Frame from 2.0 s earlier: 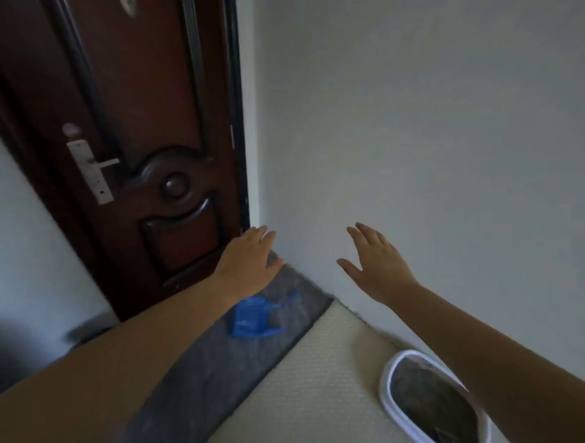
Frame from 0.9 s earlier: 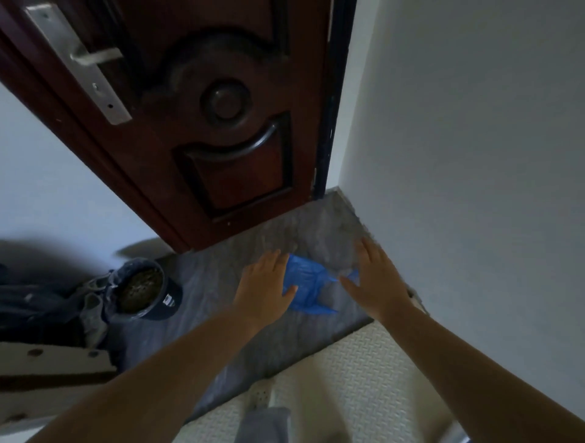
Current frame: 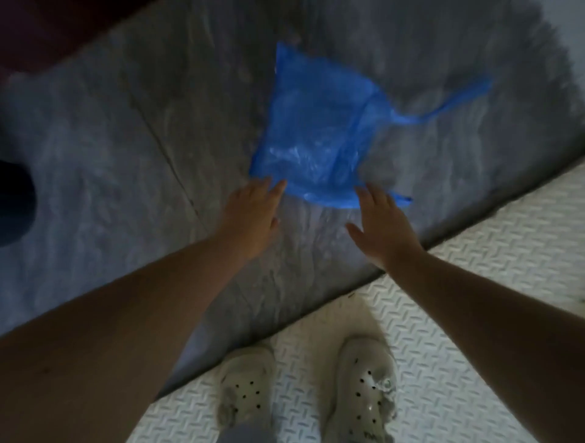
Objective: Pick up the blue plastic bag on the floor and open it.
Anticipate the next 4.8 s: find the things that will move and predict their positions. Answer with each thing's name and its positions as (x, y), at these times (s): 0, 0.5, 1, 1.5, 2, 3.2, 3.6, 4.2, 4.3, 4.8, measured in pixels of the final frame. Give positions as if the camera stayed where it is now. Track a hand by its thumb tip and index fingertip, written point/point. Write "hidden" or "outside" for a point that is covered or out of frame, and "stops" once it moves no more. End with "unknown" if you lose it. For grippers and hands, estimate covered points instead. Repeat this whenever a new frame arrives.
blue plastic bag: (318, 130) (316, 144) (314, 136) outside hidden hidden hidden hidden hidden hidden
left hand: (277, 214)/(281, 173) (291, 198)/(293, 180) (286, 184)/(285, 183) (476, 141)/(473, 48) unknown
right hand: (346, 222)/(359, 184) (358, 212)/(359, 198) (380, 190)/(379, 189) unknown

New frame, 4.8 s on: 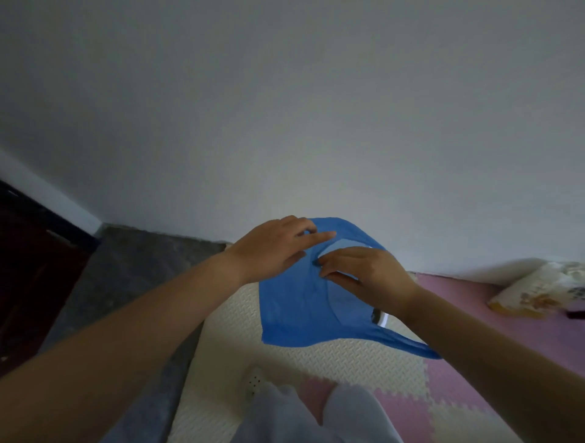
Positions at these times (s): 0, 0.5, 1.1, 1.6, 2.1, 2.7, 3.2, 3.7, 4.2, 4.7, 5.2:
blue plastic bag: (306, 290) (273, 293) (266, 238) (264, 254) (248, 289) (267, 292) (270, 297) (269, 298) (267, 296) (273, 296) (274, 295)
left hand: (300, 251)/(330, 231) (289, 235)/(295, 237) (265, 221)/(268, 221) (262, 254)/(266, 242) (267, 284)/(269, 272) (269, 280)/(271, 271) (274, 282)/(276, 275) (272, 283)/(277, 283) (270, 282)/(274, 278) (274, 281)/(278, 276) (274, 281)/(278, 275)
right hand: (327, 271)/(322, 271) (319, 258)/(312, 247) (300, 260)/(286, 254) (291, 271)/(284, 251) (283, 277)/(284, 268) (283, 277)/(283, 274) (282, 300)/(276, 290) (279, 306)/(273, 293) (287, 296)/(283, 291) (299, 279)/(300, 278) (292, 266)/(290, 265)

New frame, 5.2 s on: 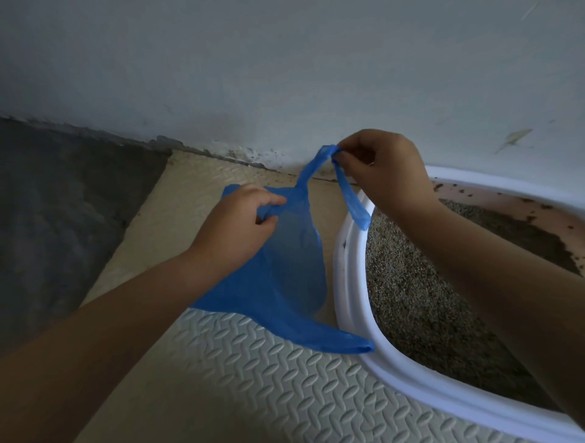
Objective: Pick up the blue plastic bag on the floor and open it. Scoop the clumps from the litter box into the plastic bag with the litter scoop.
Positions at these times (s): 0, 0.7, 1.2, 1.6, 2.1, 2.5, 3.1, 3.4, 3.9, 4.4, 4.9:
blue plastic bag: (268, 263) (271, 260) (277, 263) (279, 250) (276, 254) (276, 253) (281, 264) (271, 249) stops
gray slotted litter scoop: (550, 342) (550, 342) (550, 342) (550, 342) (550, 342) (550, 342) (550, 342) (550, 342) (576, 365) (576, 368) (583, 368)
left hand: (272, 214)/(285, 195) (292, 216)/(301, 190) (298, 217)/(305, 183) (290, 210)/(288, 164) (293, 236)/(296, 187) (290, 229)/(290, 179) (317, 233)/(315, 189) (383, 265)/(376, 218) (396, 284)/(387, 246) (390, 274)/(384, 231) (385, 276)/(383, 226)
right hand: (339, 154)/(333, 153) (367, 185)/(365, 187) (349, 256)/(349, 237) (354, 258)/(351, 234) (354, 256)/(350, 230) (353, 255)/(352, 231) (392, 277)/(388, 244) (502, 333)/(500, 294) outside outside outside

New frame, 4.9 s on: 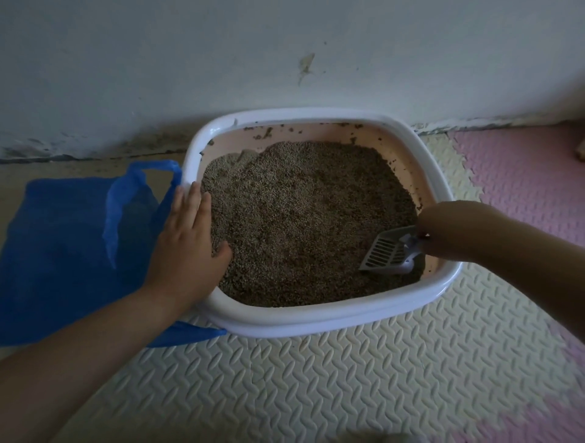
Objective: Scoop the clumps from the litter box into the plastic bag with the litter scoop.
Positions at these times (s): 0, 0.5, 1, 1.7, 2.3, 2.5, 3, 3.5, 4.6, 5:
gray slotted litter scoop: (400, 248) (389, 250) (305, 214) (299, 192) (304, 187) (307, 185) (309, 189) (302, 202) (181, 235) (178, 236)
left hand: (226, 237)/(207, 188) (224, 237)/(206, 189) (220, 232)/(202, 186) (220, 232)/(202, 185) (219, 233)/(201, 185) (218, 233)/(202, 185) (219, 234)/(202, 186) (219, 232)/(201, 185) (106, 230)/(91, 233) (112, 228)/(105, 241)
right hand: (412, 241)/(420, 238) (403, 248)/(401, 247) (320, 210)/(320, 215) (318, 213)/(322, 201) (323, 214)/(328, 203) (328, 211)/(330, 200) (328, 216)/(331, 204) (330, 221)/(329, 204) (226, 239)/(215, 224) (224, 238)/(213, 225)

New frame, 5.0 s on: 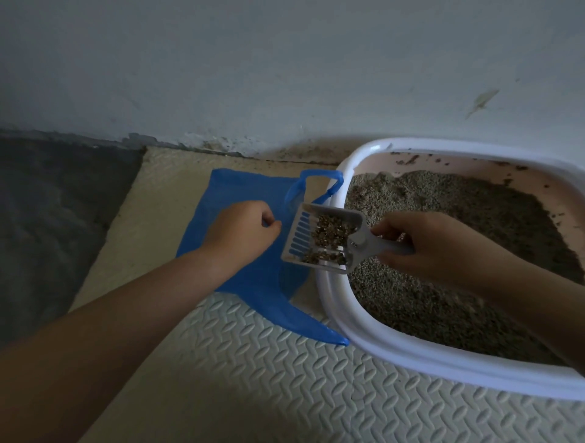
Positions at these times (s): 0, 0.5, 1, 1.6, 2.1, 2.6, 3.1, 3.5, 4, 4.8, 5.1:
blue plastic bag: (245, 243) (239, 243) (238, 249) (240, 251) (240, 252) (250, 250) (261, 242) (259, 237) stops
gray slotted litter scoop: (340, 240) (292, 238) (265, 233) (265, 233) (271, 231) (322, 238) (432, 252) (462, 272) (387, 235) (426, 217) (448, 222)
left hand: (279, 219)/(271, 228) (255, 212)/(247, 224) (245, 203)/(243, 218) (243, 209)/(242, 224) (247, 207)/(246, 222) (265, 210)/(261, 224) (321, 223)/(311, 229) (359, 242)/(344, 198) (354, 239)/(342, 196) (365, 240)/(343, 194) (360, 243)/(343, 196)
right hand: (377, 253)/(368, 238) (329, 247)/(304, 226) (298, 243)/(273, 222) (288, 235)/(274, 224) (307, 233)/(292, 223) (385, 247)/(368, 232) (491, 285)/(476, 260) (506, 284)/(500, 281) (409, 243)/(410, 248) (453, 250)/(451, 259) (478, 264)/(474, 272)

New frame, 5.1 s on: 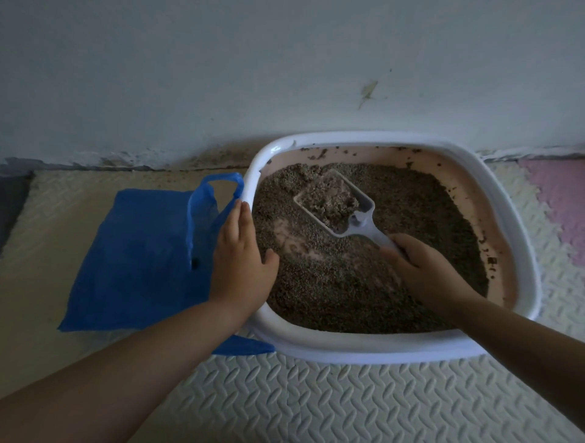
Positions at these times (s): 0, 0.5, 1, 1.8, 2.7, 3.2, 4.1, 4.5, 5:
blue plastic bag: (146, 258) (146, 258) (146, 258) (146, 258) (146, 258) (136, 275) (113, 280) (117, 280) (125, 277)
gray slotted litter scoop: (349, 212) (355, 217) (363, 214) (356, 222) (283, 246) (254, 252) (158, 254) (163, 245) (188, 244)
left hand: (272, 245)/(247, 200) (270, 245)/(246, 200) (269, 246)/(246, 201) (270, 246)/(247, 200) (194, 249)/(166, 228) (180, 248)/(175, 258) (117, 245)/(113, 259) (121, 243)/(117, 258) (131, 236)/(128, 250)
right hand: (380, 247)/(377, 256) (384, 255)/(378, 262) (390, 254)/(385, 260) (393, 258)/(384, 256) (334, 269)/(333, 260) (310, 272)/(306, 261) (193, 241)/(176, 243) (203, 240)/(191, 227) (247, 231)/(251, 258)

